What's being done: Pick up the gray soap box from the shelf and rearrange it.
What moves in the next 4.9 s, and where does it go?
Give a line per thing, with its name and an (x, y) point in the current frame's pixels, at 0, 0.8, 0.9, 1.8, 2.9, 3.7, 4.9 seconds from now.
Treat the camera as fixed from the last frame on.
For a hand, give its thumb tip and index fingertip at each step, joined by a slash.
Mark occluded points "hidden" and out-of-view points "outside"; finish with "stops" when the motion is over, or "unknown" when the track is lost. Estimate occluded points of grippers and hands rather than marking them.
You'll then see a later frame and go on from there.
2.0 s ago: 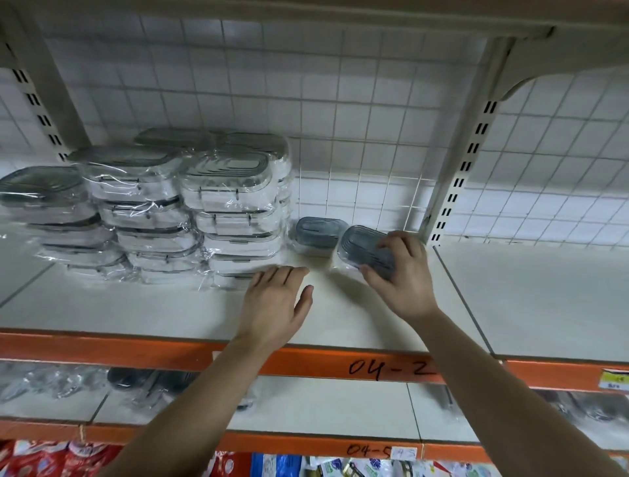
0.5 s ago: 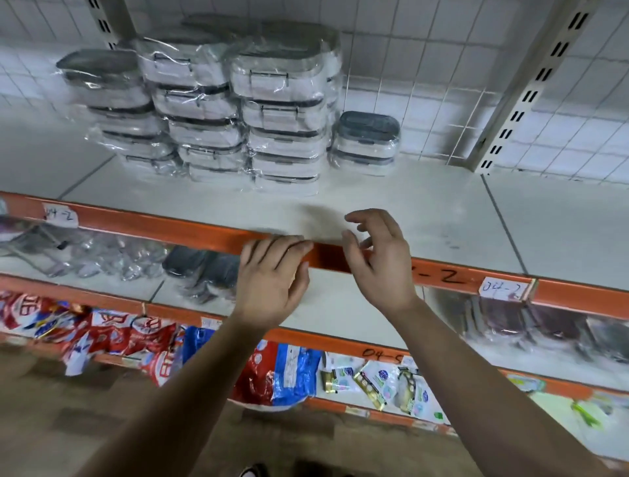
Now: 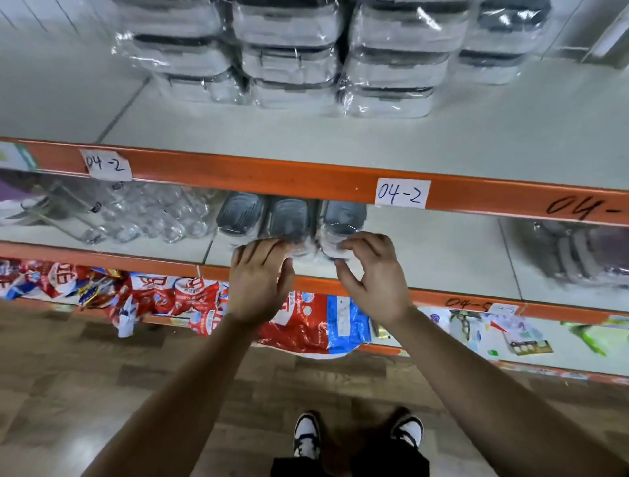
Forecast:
gray-lidded soap box: (241, 215) (242, 209) (243, 210) (297, 299) (546, 173) (508, 106) (498, 98)
gray-lidded soap box: (343, 222) (335, 216) (335, 215) (415, 299) outside outside outside
left hand: (285, 258)/(288, 246) (259, 222)/(245, 215) (255, 221)/(236, 211) (304, 325)/(276, 292) (557, 208)/(506, 155) (522, 126)/(500, 93) (496, 103)/(464, 120)
right hand: (342, 259)/(342, 247) (319, 221)/(340, 216) (323, 224)/(341, 219) (403, 320)/(418, 303) outside outside outside

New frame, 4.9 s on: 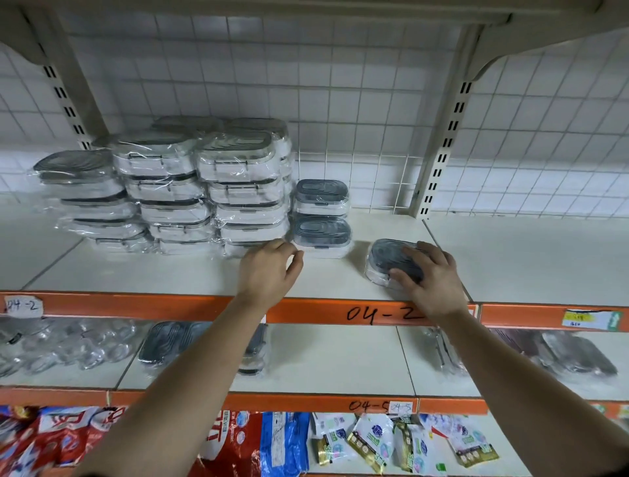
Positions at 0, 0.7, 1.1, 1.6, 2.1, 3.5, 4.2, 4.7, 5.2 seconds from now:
gray-lidded soap box: (396, 263) (315, 218) (316, 218) (327, 221) stops
gray-lidded soap box: (199, 337) (199, 337) (199, 337) (199, 337) (199, 337) (201, 347) (249, 422) (324, 342) (324, 277)
gray-lidded soap box: (235, 346) (235, 346) (235, 346) (235, 346) (235, 346) (243, 346) (327, 418) (419, 344) (400, 273)
left hand: (298, 252)/(292, 260) (271, 263)/(267, 275) (272, 266)/(269, 277) (234, 341)/(231, 325) (187, 411)/(189, 386) (210, 366)/(201, 363) (257, 450)/(242, 411) (326, 371)/(311, 332) (315, 287)/(311, 267)
right hand: (395, 270)/(404, 254) (313, 224)/(329, 214) (319, 221)/(333, 209) (325, 293)/(325, 284) (251, 399)/(261, 378) (241, 362)/(254, 348) (329, 447)/(339, 416) (425, 377)/(430, 345) (424, 287)/(411, 271)

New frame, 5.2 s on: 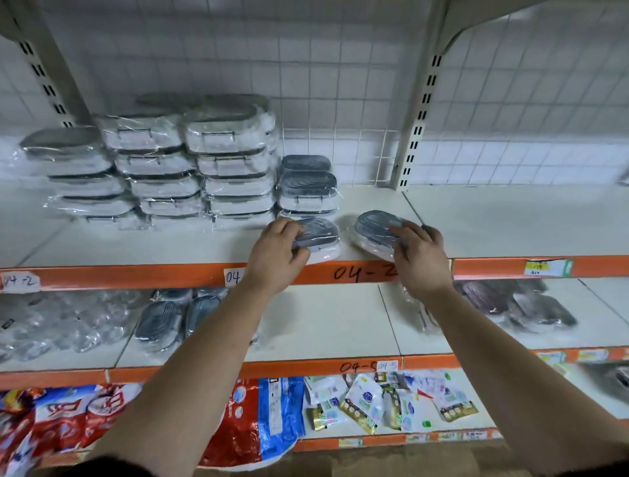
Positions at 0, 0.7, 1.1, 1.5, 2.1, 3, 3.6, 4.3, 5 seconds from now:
gray-lidded soap box: (313, 239) (313, 235) (324, 202) (320, 169) (323, 167) (311, 151) (306, 145) stops
gray-lidded soap box: (381, 234) (373, 222) (377, 217) (367, 214) (368, 215) (368, 213) (372, 215) (314, 169) (306, 169)
left hand: (304, 247)/(300, 233) (317, 242)/(303, 225) (325, 211)/(309, 187) (329, 172)/(313, 158) (339, 164)/(326, 155) (317, 152)/(311, 142) (321, 167)/(316, 166) (291, 224)/(286, 235) (289, 226)/(287, 232)
right hand: (403, 244)/(392, 233) (374, 220)/(388, 220) (372, 219)/(383, 217) (371, 214)/(382, 217) (373, 214)/(382, 218) (373, 216)/(380, 216) (363, 223)/(384, 215) (310, 182)/(322, 166) (316, 190)/(325, 175)

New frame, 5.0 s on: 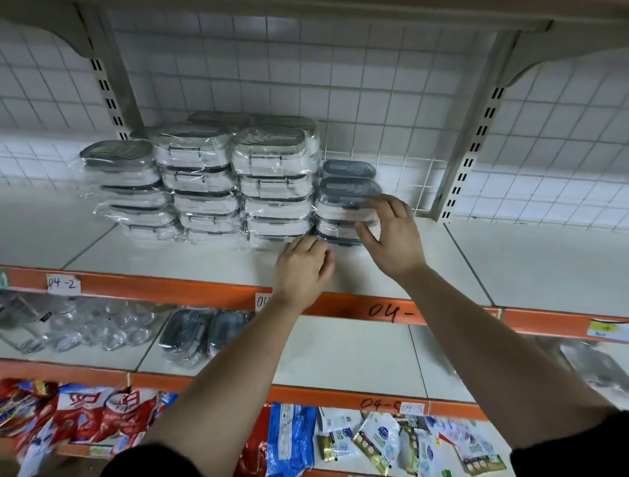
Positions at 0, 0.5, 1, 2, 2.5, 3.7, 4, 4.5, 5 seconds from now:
gray-lidded soap box: (184, 331) (184, 331) (184, 331) (180, 330) (197, 362) (355, 273) (356, 264) (359, 261) (386, 178)
gray-lidded soap box: hidden hidden (248, 340) (259, 332) (272, 365) (429, 281) (423, 266) (418, 251) (418, 249)
left hand: (326, 256)/(322, 261) (280, 379)/(279, 376) (199, 380)/(200, 369) (187, 346)/(176, 334) (198, 386)/(189, 371) (345, 279)/(344, 249) (362, 282)/(347, 253) (364, 275)/(350, 248) (394, 193)/(368, 164)
right hand: (358, 222)/(368, 206) (328, 343)/(329, 324) (263, 392)/(269, 378) (255, 345)/(269, 336) (266, 385)/(284, 373) (458, 294)/(442, 277) (441, 269)/(438, 268) (425, 252)/(434, 248) (426, 249)/(432, 256)

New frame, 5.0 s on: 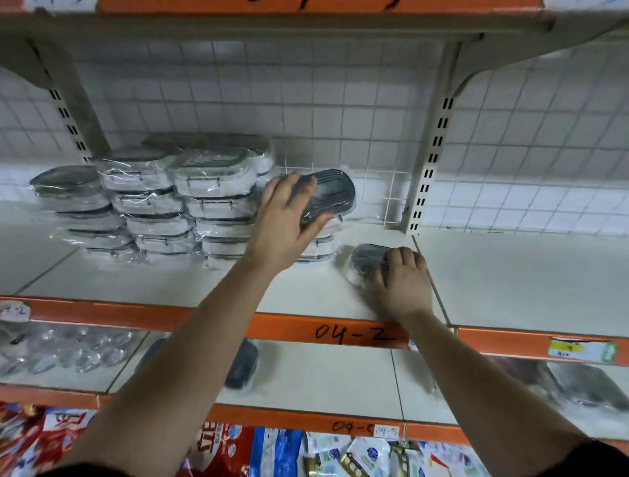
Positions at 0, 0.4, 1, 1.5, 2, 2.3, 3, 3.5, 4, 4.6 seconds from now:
gray-lidded soap box: (322, 196) (324, 168) (315, 173) (305, 168) stops
gray-lidded soap box: (371, 266) (371, 266) (371, 267) (371, 267) (347, 204) (304, 190) (299, 195) stops
left hand: (327, 212)/(308, 181) (333, 172)/(316, 150) (309, 177)/(307, 163) (305, 207)/(303, 201) (286, 277)/(281, 284) (281, 278)/(278, 287) (273, 284)/(272, 287) (196, 383)/(198, 385) (152, 392)/(158, 386) (162, 373)/(152, 360)
right hand: (378, 265)/(390, 271) (378, 265)/(389, 268) (373, 266)/(382, 261) (365, 273)/(384, 262) (340, 211)/(360, 202) (293, 198)/(316, 185) (322, 213)/(327, 200) (231, 356)/(234, 348) (216, 395)/(222, 378) (226, 384)/(241, 377)

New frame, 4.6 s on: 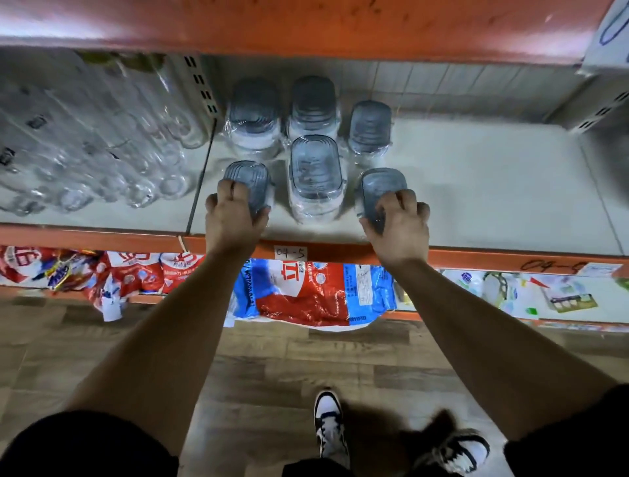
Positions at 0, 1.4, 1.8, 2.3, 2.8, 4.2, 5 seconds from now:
gray-lidded soap box: (247, 189) hidden outside outside hidden hidden hidden
gray-lidded soap box: (381, 196) hidden outside outside outside outside hidden

